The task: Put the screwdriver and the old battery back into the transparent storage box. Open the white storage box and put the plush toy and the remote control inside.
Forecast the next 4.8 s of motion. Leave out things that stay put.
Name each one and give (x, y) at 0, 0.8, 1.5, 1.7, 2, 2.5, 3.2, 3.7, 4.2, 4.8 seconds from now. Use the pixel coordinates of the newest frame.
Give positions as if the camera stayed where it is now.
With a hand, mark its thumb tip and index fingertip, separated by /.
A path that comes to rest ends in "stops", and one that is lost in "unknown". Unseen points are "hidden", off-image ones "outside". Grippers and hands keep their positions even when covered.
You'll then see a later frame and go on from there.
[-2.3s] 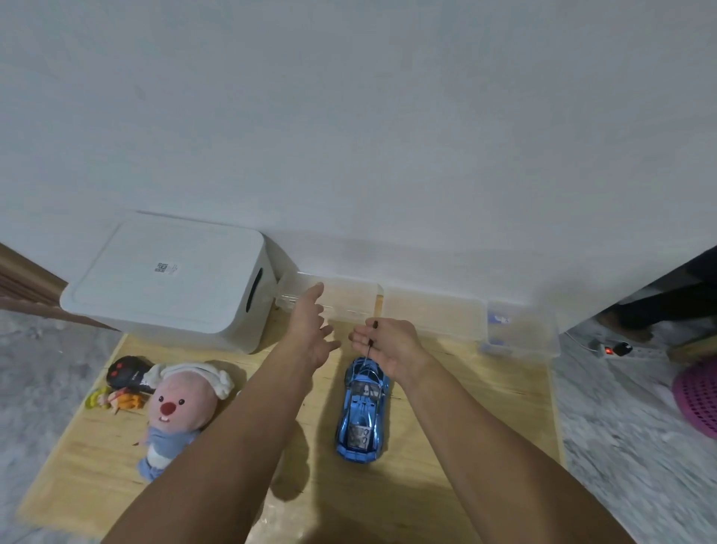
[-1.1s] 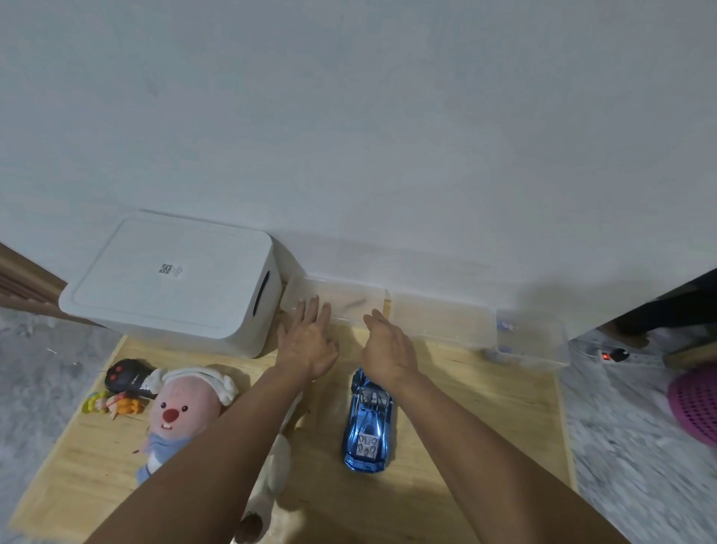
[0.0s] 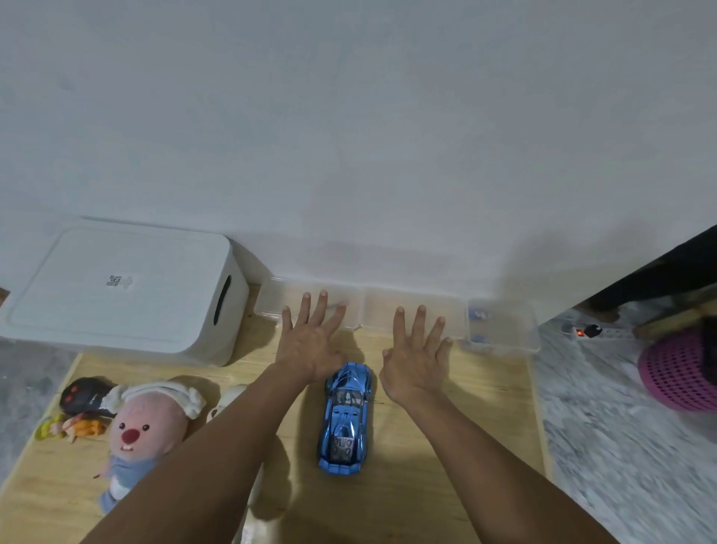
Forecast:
white storage box lid: (117, 283) (117, 283) (117, 283) (117, 283) (117, 283) (116, 286) (113, 283) (303, 374) (470, 491) (485, 525)
left hand: (348, 350)/(343, 298) (343, 351)/(344, 296) (248, 277)/(248, 256) (155, 267)/(153, 246) (40, 278)/(26, 262) (47, 307)/(11, 325) (34, 307)/outside (231, 404)/(187, 412) (409, 529)/(373, 500) outside/(388, 533)
right hand: (387, 346)/(405, 306) (428, 346)/(460, 312) (318, 315)/(332, 283) (253, 301)/(264, 271) (191, 289)/(220, 259) (191, 272)/(218, 258) (211, 267)/(234, 257) (387, 358)/(412, 349) (538, 487)/(552, 472) (552, 509)/(553, 499)

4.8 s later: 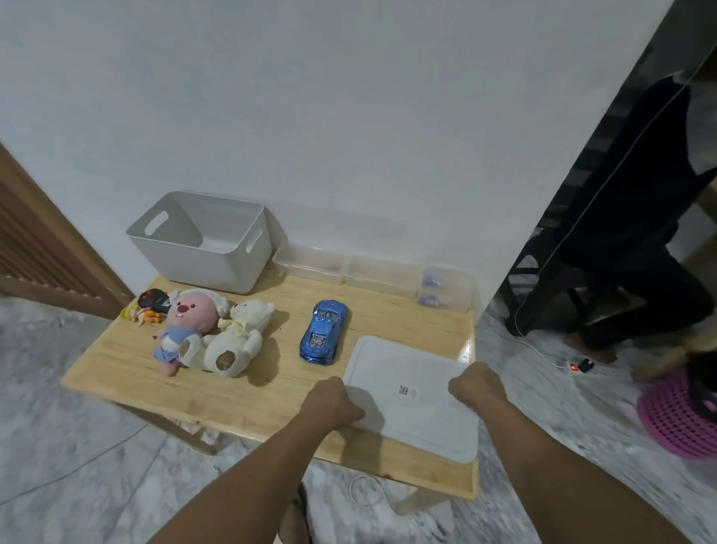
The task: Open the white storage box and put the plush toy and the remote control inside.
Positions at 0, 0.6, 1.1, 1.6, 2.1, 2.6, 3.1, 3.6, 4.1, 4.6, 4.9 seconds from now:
white storage box lid: (409, 395) (397, 369) (397, 369) (397, 369) (397, 369) hidden hidden hidden hidden hidden hidden
pink plush toy in blue outfit: (185, 324) (185, 324) (188, 321) (182, 321) (143, 191) (185, 220) (197, 239) (191, 241) stops
white teddy bear: (235, 337) (235, 337) (233, 346) (247, 338) (191, 192) (213, 232) (223, 249) (211, 235) stops
left hand: (362, 411)/(340, 394) (244, 321)/(233, 315) (191, 316)/(188, 289) (189, 314)/(196, 292) (159, 185)/(151, 160) (190, 219)/(187, 204) (199, 235)/(200, 234) (166, 205)/(167, 196) (111, 283)/(102, 273) (158, 313)/(127, 307) (153, 318)/(125, 302)
right hand: (459, 387)/(462, 385) (314, 325)/(321, 321) (222, 315)/(244, 308) (223, 318)/(243, 308) (181, 172)/(203, 147) (208, 221)/(224, 201) (218, 241)/(242, 226) (180, 212)/(198, 206) (132, 258)/(127, 258) (151, 300)/(155, 288) (152, 302)/(154, 288)

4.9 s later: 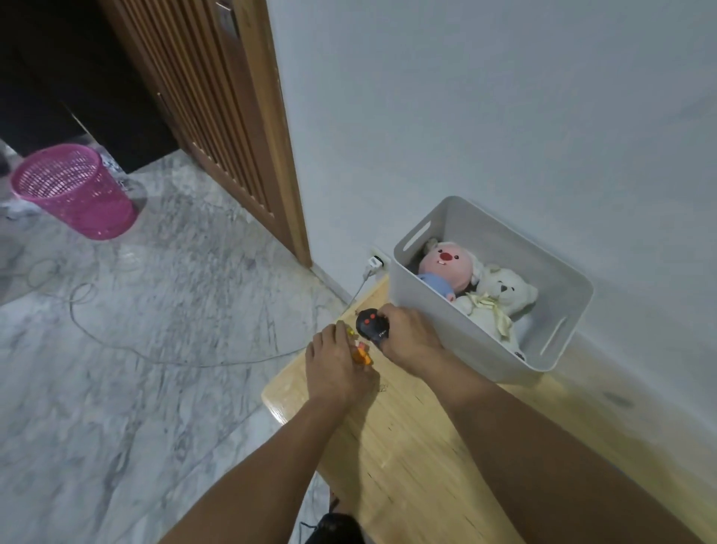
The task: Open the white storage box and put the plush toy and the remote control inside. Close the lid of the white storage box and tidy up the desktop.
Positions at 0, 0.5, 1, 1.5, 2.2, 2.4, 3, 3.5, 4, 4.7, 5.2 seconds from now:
black remote control: (375, 329) (369, 313) (431, 240) (522, 288) (487, 318) (482, 319) (494, 322) (499, 324) stops
small orange and yellow doll: (358, 350) (344, 340) (369, 263) (461, 246) (469, 259) (470, 263) (475, 271) stops
left hand: (371, 364)/(344, 325) (356, 349)/(330, 311) (385, 285)/(359, 229) (481, 273)/(457, 220) (460, 295)/(436, 268) (452, 298)/(431, 260) (475, 296)/(492, 258) (467, 292)/(492, 251) (481, 278)/(481, 237) (699, 490)/(691, 443) outside
right hand: (373, 339)/(378, 317) (371, 328)/(369, 298) (427, 261)/(430, 224) (520, 306)/(525, 271) (503, 328)/(488, 304) (499, 332)/(488, 304) (516, 310)/(504, 280) (533, 311)/(523, 286) (575, 310)/(571, 285) outside outside

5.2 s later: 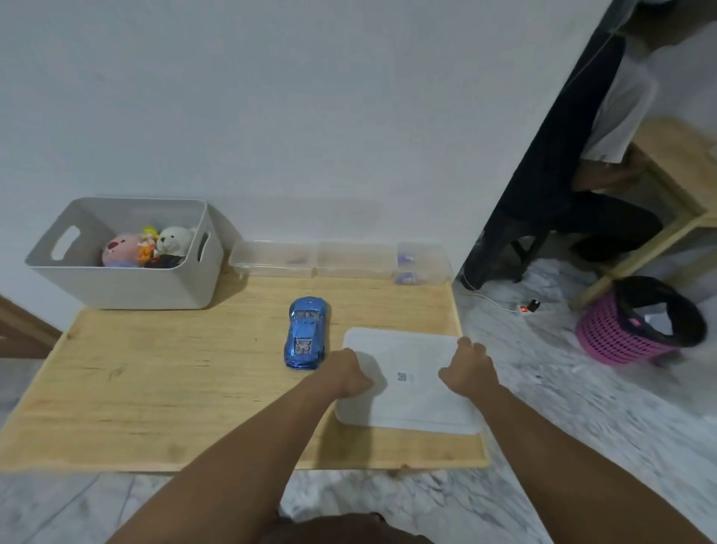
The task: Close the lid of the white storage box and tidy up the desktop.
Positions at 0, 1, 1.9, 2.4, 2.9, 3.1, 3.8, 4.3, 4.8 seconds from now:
white storage box lid: (406, 379) (334, 290) (104, 223) (112, 229) (116, 230) (116, 230) (122, 232) stops
left hand: (368, 379)/(350, 366) (298, 286)/(263, 263) (60, 221)/(41, 199) (72, 228)/(53, 217) (96, 221)/(92, 204) (96, 222)/(90, 200) (98, 223)/(96, 215) (89, 237)/(94, 225) (113, 248)/(101, 234)
right hand: (445, 371)/(461, 349) (384, 293)/(399, 267) (170, 237)/(183, 231) (171, 233)/(191, 220) (146, 225)/(183, 202) (145, 226)/(182, 202) (151, 228)/(186, 207) (146, 243)/(171, 223) (152, 251)/(167, 228)

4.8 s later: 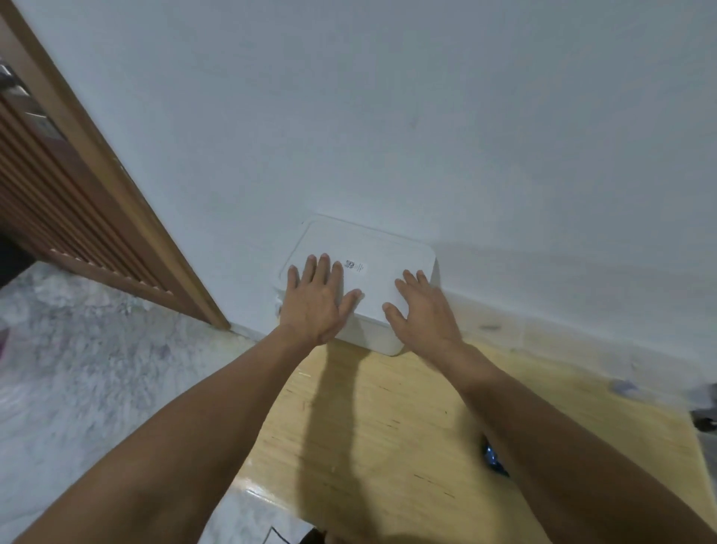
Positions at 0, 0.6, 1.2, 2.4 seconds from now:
left hand: (355, 290)/(334, 265) (466, 495)/(424, 420) outside/(424, 497) (431, 512)/(425, 442)
right hand: (388, 301)/(399, 276) (536, 468)/(547, 424) outside (502, 463)/(526, 415)

